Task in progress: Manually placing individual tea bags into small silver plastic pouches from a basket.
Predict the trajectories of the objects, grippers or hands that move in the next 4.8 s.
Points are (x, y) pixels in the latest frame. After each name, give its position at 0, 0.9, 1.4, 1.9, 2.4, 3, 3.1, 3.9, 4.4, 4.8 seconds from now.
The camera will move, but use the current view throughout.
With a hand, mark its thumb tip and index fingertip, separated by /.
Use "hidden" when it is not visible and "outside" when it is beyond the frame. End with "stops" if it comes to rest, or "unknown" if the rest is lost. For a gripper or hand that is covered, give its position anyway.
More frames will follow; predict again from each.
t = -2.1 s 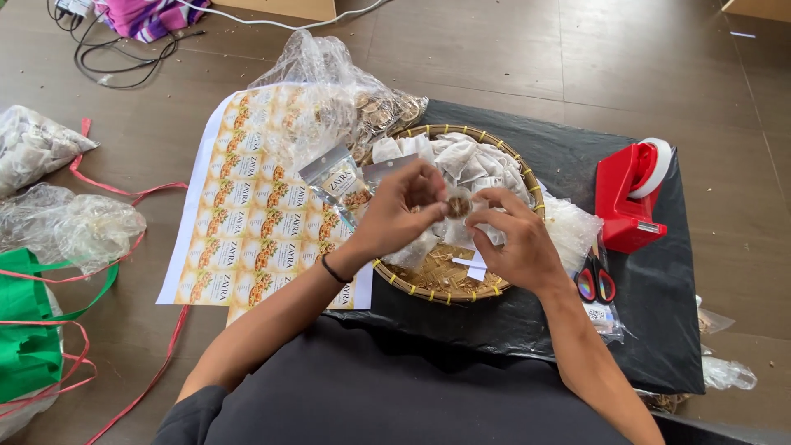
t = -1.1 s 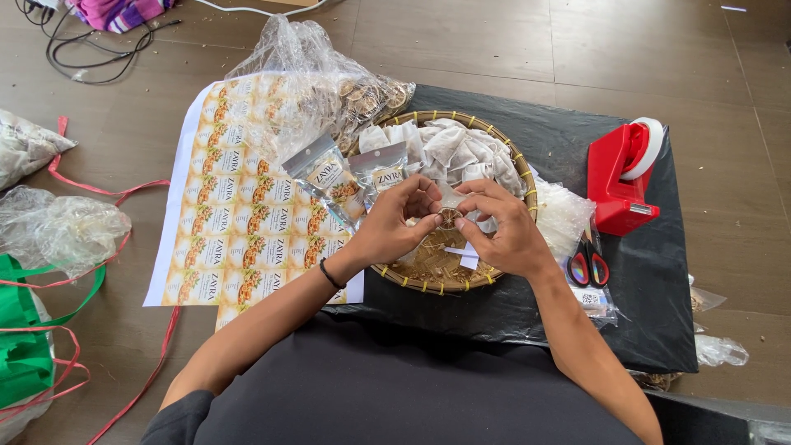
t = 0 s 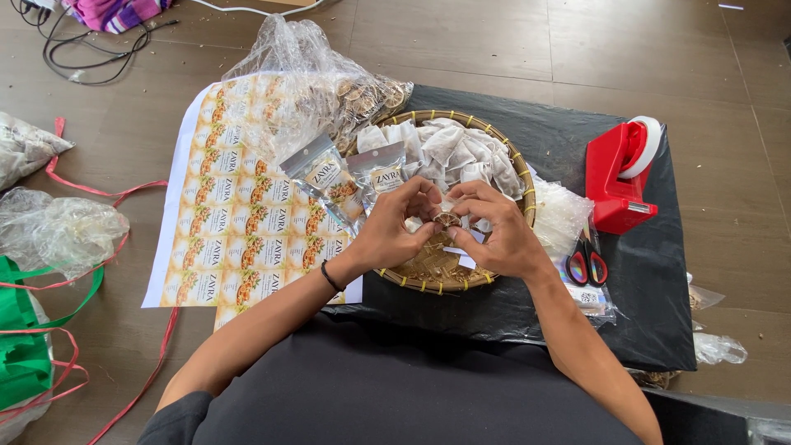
dried citrus slice: (446, 220) (453, 221) (451, 222) (450, 220) (453, 221) (453, 214) (454, 214) (460, 207) stops
left hand: (438, 225)/(439, 199) (442, 227)/(448, 215) (438, 223)/(443, 225) (440, 225)/(442, 228) (442, 227)/(443, 222) (431, 230)/(453, 199) (430, 231)/(455, 201) (438, 234)/(453, 223) (436, 240)/(451, 227) (438, 241)/(453, 220)
right hand: (449, 230)/(454, 224) (452, 229)/(454, 223) (455, 228)/(449, 219) (451, 223)/(444, 219) (455, 223)/(450, 220) (459, 215)/(455, 212) (461, 214)/(457, 212) (469, 205)/(459, 205) (469, 202)/(461, 201) (470, 208)/(462, 208)

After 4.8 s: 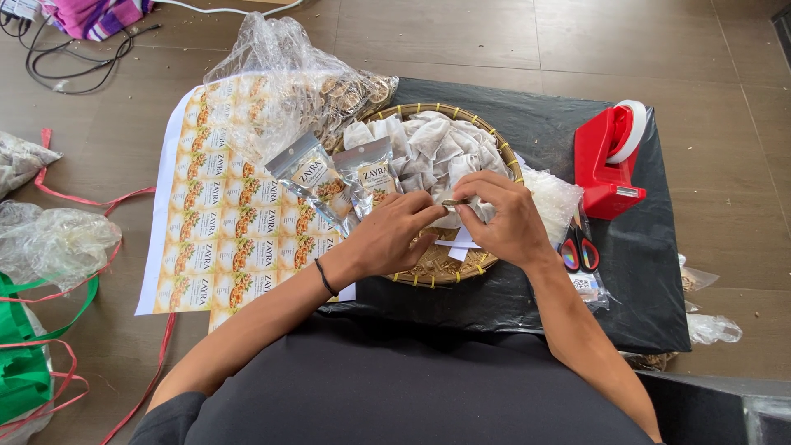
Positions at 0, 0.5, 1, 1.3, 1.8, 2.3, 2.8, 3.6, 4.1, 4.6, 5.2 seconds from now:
small translucent white tea sachet: (450, 215) (451, 214) (450, 217) (450, 217) (445, 213) (438, 208) (436, 201) (442, 212) (433, 214) stops
left hand: (430, 237)/(443, 216) (433, 248)/(449, 222) (432, 244)/(448, 220) (435, 245)/(449, 223) (427, 231)/(448, 205) (439, 228)/(438, 192) (439, 223)/(431, 189) (434, 223)/(438, 199) (430, 216)/(433, 196) (425, 206)/(429, 197) (431, 210)/(430, 204)
right hand: (459, 202)/(450, 203) (460, 204)/(453, 199) (457, 208)/(452, 207) (458, 209)/(456, 211) (461, 217)/(451, 209) (458, 205)/(447, 203) (450, 209)/(445, 201) (447, 221)/(436, 219) (441, 222)/(431, 206) (454, 209)/(448, 181) (452, 209)/(449, 208)

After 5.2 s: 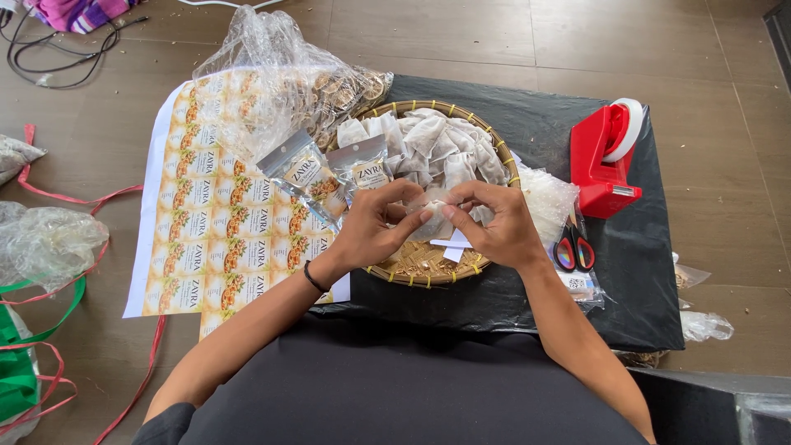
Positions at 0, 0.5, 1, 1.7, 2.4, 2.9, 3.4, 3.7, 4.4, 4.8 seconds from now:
left hand: (426, 209)/(426, 203) (419, 207)/(428, 201) (415, 206)/(424, 205) (409, 211)/(420, 211) (408, 209)/(420, 212) (407, 208)/(420, 209) (414, 202)/(424, 194) (424, 215)/(424, 203) (424, 214)/(415, 216) (421, 215)/(417, 213)

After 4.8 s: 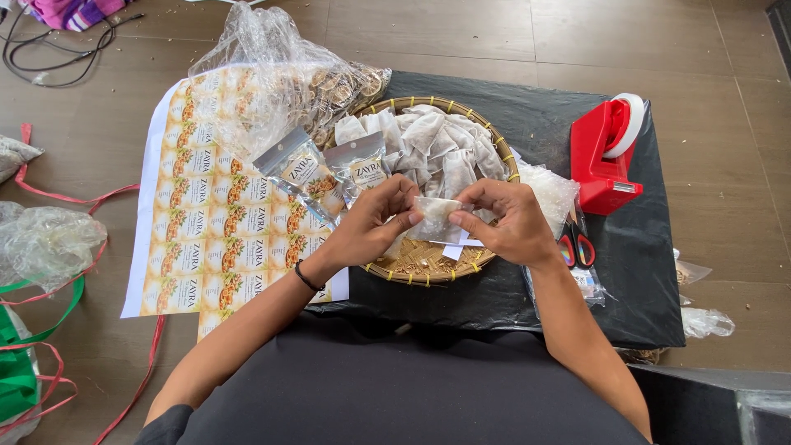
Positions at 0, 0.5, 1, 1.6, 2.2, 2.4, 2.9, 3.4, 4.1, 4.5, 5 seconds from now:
strip of clear tape: hidden hidden hidden hidden (622, 170) (625, 165) (646, 162) (639, 175) (632, 181) (635, 194) (600, 195)
left hand: (421, 214)/(417, 212) (422, 217)/(416, 220) (435, 232)/(442, 216) (427, 232)/(436, 220) (437, 237)/(446, 221) (435, 237)/(445, 221) (433, 236)/(441, 220) (436, 236)/(444, 222) (435, 236)/(443, 219) (437, 233)/(443, 219) (437, 233)/(437, 214)
right hand: (455, 217)/(458, 212) (456, 216)/(458, 208) (449, 227)/(447, 221) (558, 171)/(557, 168) (626, 163)/(618, 171) (629, 161)/(621, 165) (657, 172)/(650, 179) (650, 192)/(638, 215) (627, 202)/(624, 216) (627, 206)/(626, 221) (605, 203)/(609, 214)

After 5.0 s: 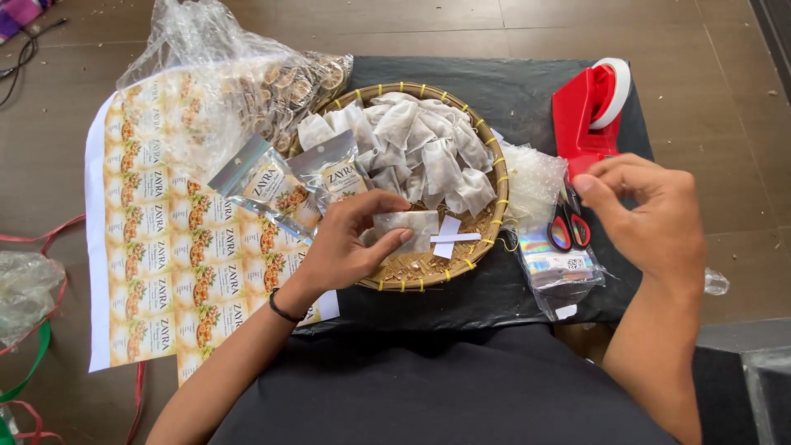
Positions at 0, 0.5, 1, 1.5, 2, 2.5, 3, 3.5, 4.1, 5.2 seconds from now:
small translucent white tea sachet: (407, 231) (397, 231) (397, 228) (405, 224) (409, 224) (411, 225) (412, 221) stops
strip of clear tape: (576, 177) (411, 220) (409, 223) hidden hidden hidden hidden hidden hidden hidden
left hand: (408, 235)/(407, 214) (400, 234)/(397, 203) (402, 232)/(398, 198) (389, 212)/(414, 207) (390, 220)/(407, 218) (403, 220)/(414, 219) (396, 214)/(406, 217) (394, 208)/(402, 215) (391, 206)/(398, 216) (389, 215)/(391, 225)
right hand: (582, 185)/(587, 196) (420, 234)/(422, 230) (420, 241)/(417, 235) (428, 233)/(428, 232) (433, 235)/(438, 235) (429, 241)/(437, 237) (432, 229)/(435, 238) (436, 216)/(431, 225) (435, 216)/(433, 217) (433, 222)/(430, 219)

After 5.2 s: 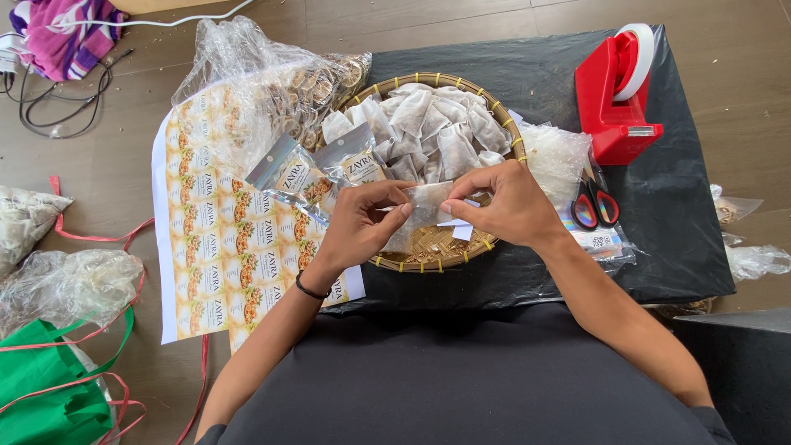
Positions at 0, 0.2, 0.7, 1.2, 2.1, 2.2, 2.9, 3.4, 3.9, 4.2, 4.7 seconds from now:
left hand: (407, 205)/(410, 215) (407, 206)/(410, 216) (406, 208)/(409, 216) (406, 210)/(411, 217) (407, 209)/(410, 217) (407, 211)/(410, 218) (405, 210)/(408, 219) (404, 204)/(407, 214) (406, 200)/(404, 208) (410, 204)/(409, 188) (409, 207)/(409, 199)

